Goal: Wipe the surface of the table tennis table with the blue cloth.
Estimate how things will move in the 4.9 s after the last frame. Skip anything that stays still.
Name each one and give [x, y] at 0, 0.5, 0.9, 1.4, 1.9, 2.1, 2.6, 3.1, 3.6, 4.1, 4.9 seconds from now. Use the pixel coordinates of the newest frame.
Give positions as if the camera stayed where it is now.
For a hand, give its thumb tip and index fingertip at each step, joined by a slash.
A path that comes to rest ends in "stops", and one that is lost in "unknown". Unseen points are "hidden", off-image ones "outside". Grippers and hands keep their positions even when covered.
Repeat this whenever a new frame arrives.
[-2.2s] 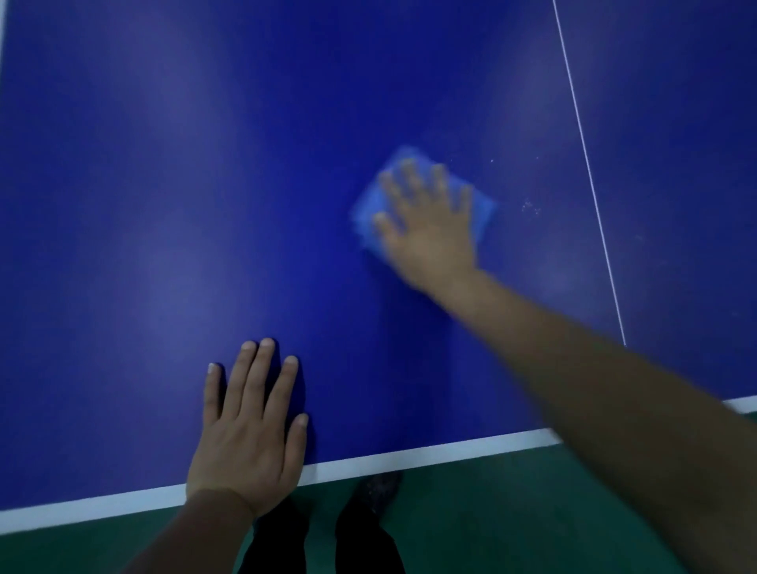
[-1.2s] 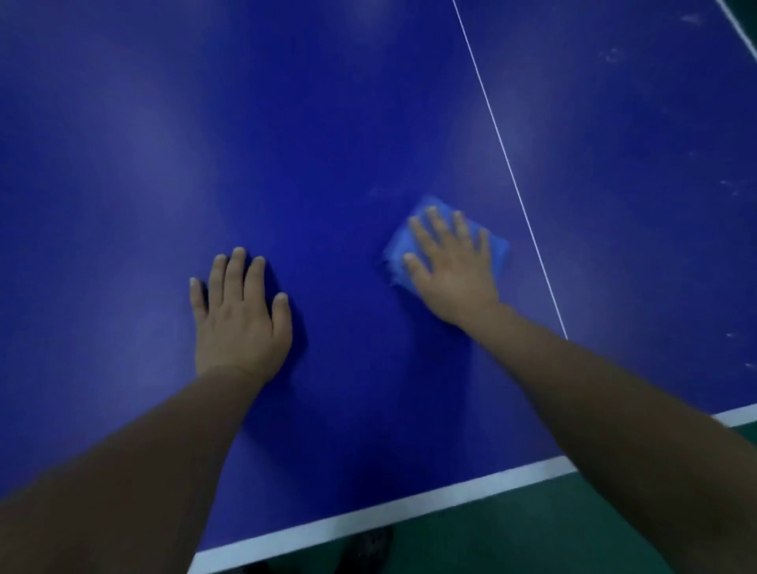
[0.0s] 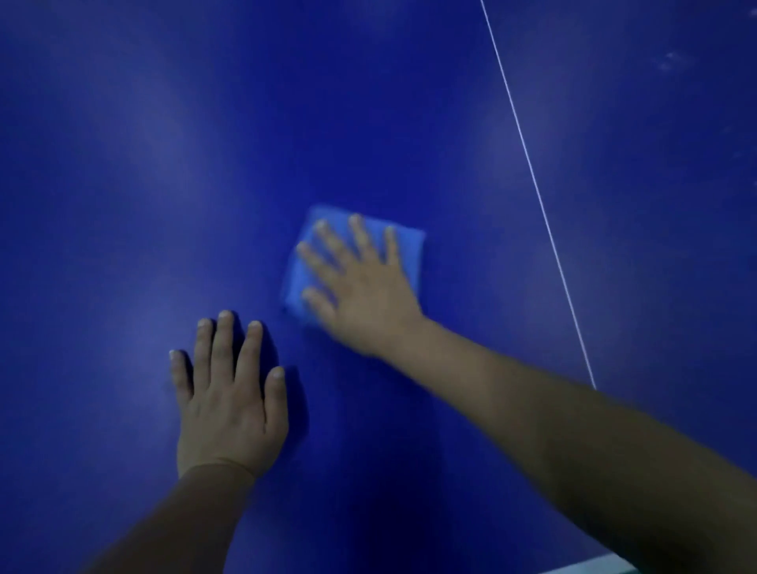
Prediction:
folded blue cloth: [355, 270] [512, 299] [505, 160] [442, 147] [466, 251] [492, 170] [539, 381] [446, 514] [380, 309] [565, 498] [530, 496]
left hand: [272, 365]/[248, 326] [271, 367]/[247, 328] [273, 368]/[249, 329] [273, 368]/[248, 328] [273, 367]/[250, 330] [275, 367]/[251, 328] [276, 368]/[249, 326] [283, 375]/[250, 324] outside/[171, 506] outside/[199, 537] outside/[201, 544]
right hand: [313, 289]/[309, 244] [477, 315]/[469, 272] [464, 150]/[480, 119] [400, 150]/[412, 116] [438, 278]/[419, 241] [455, 180]/[458, 144] [499, 402]/[478, 352] [409, 553]/[387, 493] [328, 328]/[333, 273] [517, 491]/[524, 427] [491, 463]/[529, 427]

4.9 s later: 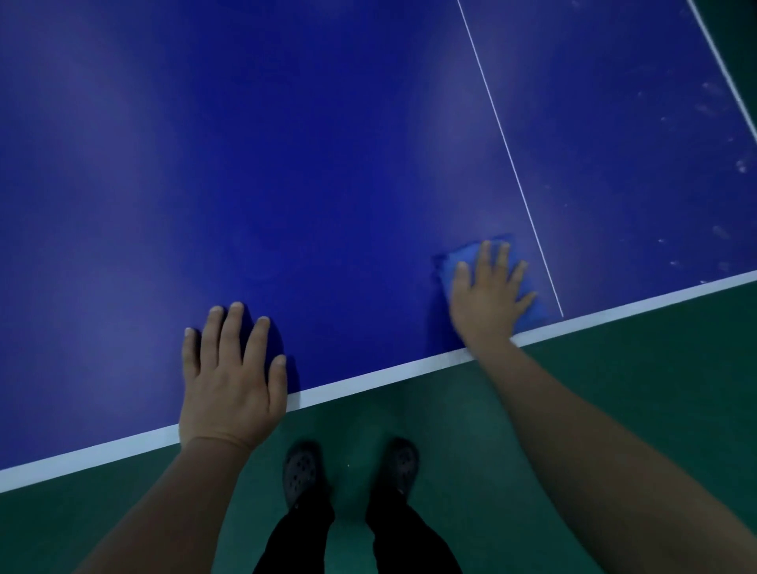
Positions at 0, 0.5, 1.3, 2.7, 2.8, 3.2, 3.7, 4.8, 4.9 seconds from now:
folded blue cloth: [491, 288] [533, 280] [547, 287] [654, 233] [628, 231] [651, 244] [604, 171] [537, 137] [586, 122]
left hand: [273, 354]/[252, 324] [293, 340]/[254, 317] [496, 306]/[463, 277] [500, 281]/[470, 256] stops
right hand: [463, 265]/[488, 244] [508, 270]/[519, 243] [524, 299]/[516, 263] [637, 214]/[650, 200] [605, 217]/[618, 198] [626, 234]/[635, 215] [585, 156]/[595, 142] [516, 141]/[510, 118] [562, 113]/[569, 96]

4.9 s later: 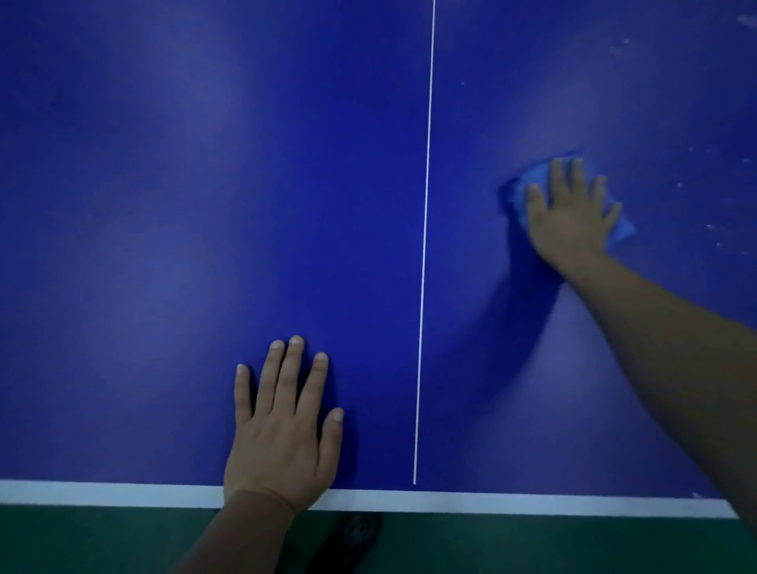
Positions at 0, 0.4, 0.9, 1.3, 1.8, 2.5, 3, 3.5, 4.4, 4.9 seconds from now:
folded blue cloth: [570, 208] [430, 270] [475, 232] [554, 152] [568, 150] [520, 62] [453, 94] [503, 112] [542, 30] [477, 36]
left hand: [331, 405]/[313, 358] [331, 405]/[311, 357] [341, 298]/[321, 264] [348, 134]/[331, 99] [353, 134]/[341, 102] [350, 137]/[333, 109] [351, 141]/[335, 112] stops
right hand: [532, 190]/[556, 168] [388, 286]/[391, 239] [433, 227]/[448, 196] [517, 135]/[536, 113] [530, 142]/[549, 124] [488, 50]/[499, 34] [423, 105]/[419, 78] [470, 117]/[470, 95] [509, 15]/outside [448, 34]/[452, 11]

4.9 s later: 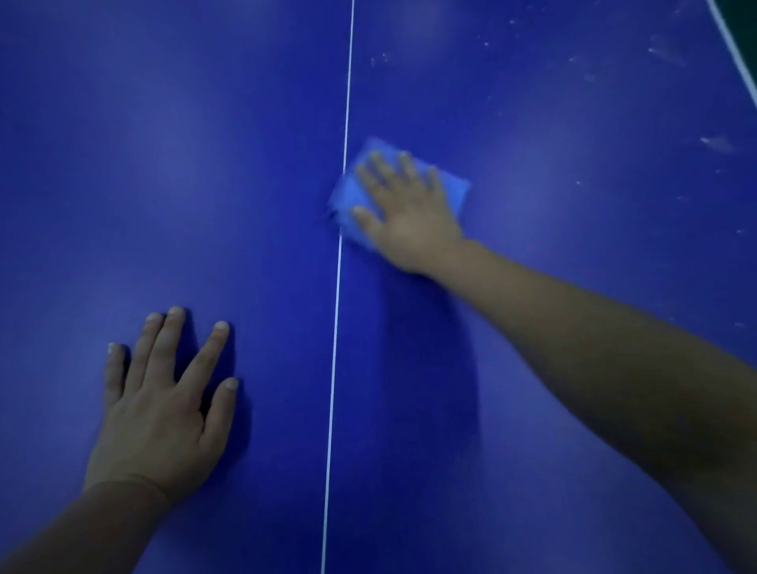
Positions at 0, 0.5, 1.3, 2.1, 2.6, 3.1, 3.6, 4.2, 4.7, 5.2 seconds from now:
folded blue cloth: [399, 200] [497, 214] [561, 213] [596, 539] [626, 522] [635, 562] outside outside outside outside
left hand: [225, 378]/[214, 326] [224, 375]/[213, 326] [223, 375]/[213, 325] [302, 544]/[273, 466] outside/[321, 531] outside/[321, 532] outside/[328, 534] outside outside outside
right hand: [360, 208]/[369, 168] [465, 226]/[463, 186] [523, 217]/[529, 178] [546, 567]/[528, 491] [573, 538]/[566, 467] outside/[588, 499] outside/[612, 569] outside outside outside

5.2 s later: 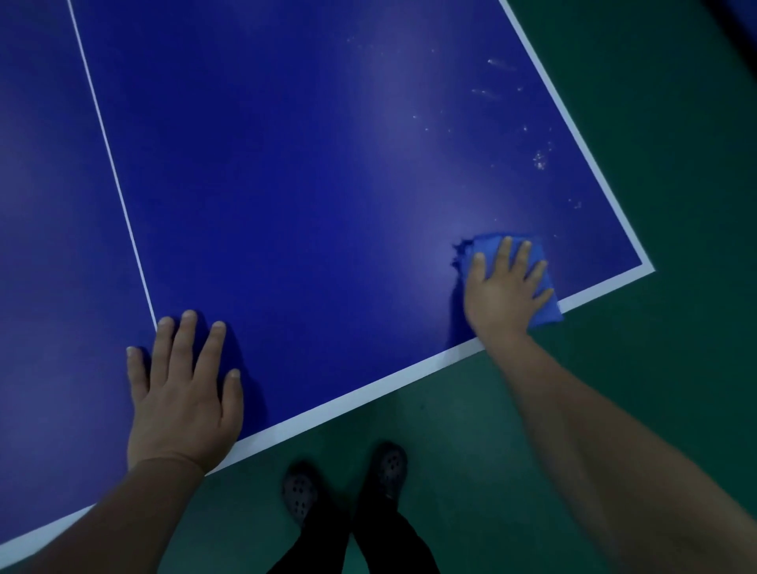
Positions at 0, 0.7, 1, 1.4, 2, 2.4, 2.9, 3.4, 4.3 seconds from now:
folded blue cloth: [510, 283] [416, 297] [596, 238] [535, 278] [592, 209] [596, 221] [629, 257] [511, 296] [537, 157]
left hand: [228, 370]/[209, 327] [276, 349]/[237, 318] [417, 314]/[381, 281] [415, 315]/[380, 284] [413, 315]/[378, 284] stops
right hand: [480, 256]/[510, 239] [379, 312]/[379, 269] [566, 222]/[580, 202] [510, 296]/[499, 263] [563, 199]/[567, 175] [571, 218]/[573, 194] [608, 250]/[615, 230] [487, 320]/[477, 280] [511, 155]/[515, 133]

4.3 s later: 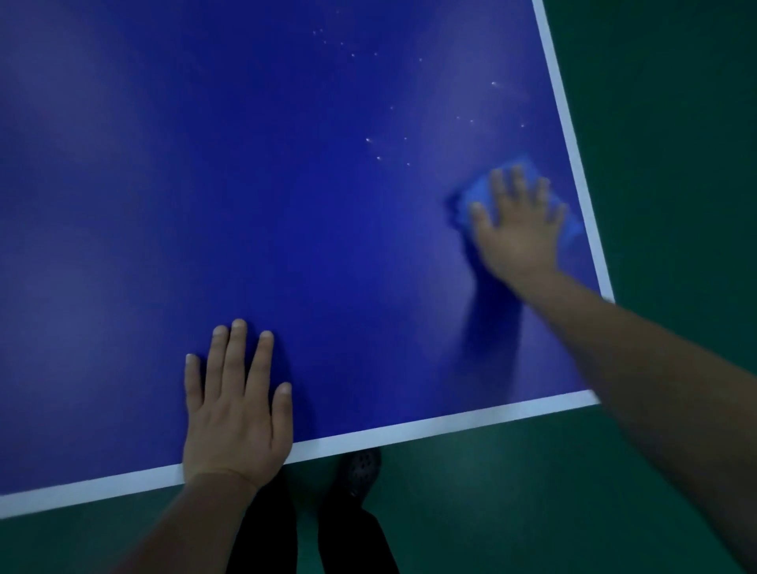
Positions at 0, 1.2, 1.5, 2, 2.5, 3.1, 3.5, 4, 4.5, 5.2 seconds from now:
folded blue cloth: [517, 215] [485, 247] [468, 260] [518, 241] [453, 139] [471, 142] [427, 189] [514, 148] [540, 133] [557, 306]
left hand: [277, 381]/[256, 333] [283, 382]/[258, 333] [243, 323]/[225, 289] [231, 216]/[210, 182] [233, 214]/[211, 184] [237, 218]/[211, 183] [340, 232]/[296, 205] [380, 233]/[333, 211] [386, 232]/[335, 208] [468, 342]/[417, 316]
right hand: [479, 208]/[500, 179] [443, 259]/[456, 219] [426, 243]/[457, 215] [480, 228]/[507, 206] [414, 137]/[434, 112] [432, 146]/[443, 117] [403, 220]/[386, 186] [488, 167]/[477, 133] [510, 153]/[502, 116] [535, 344]/[510, 301]

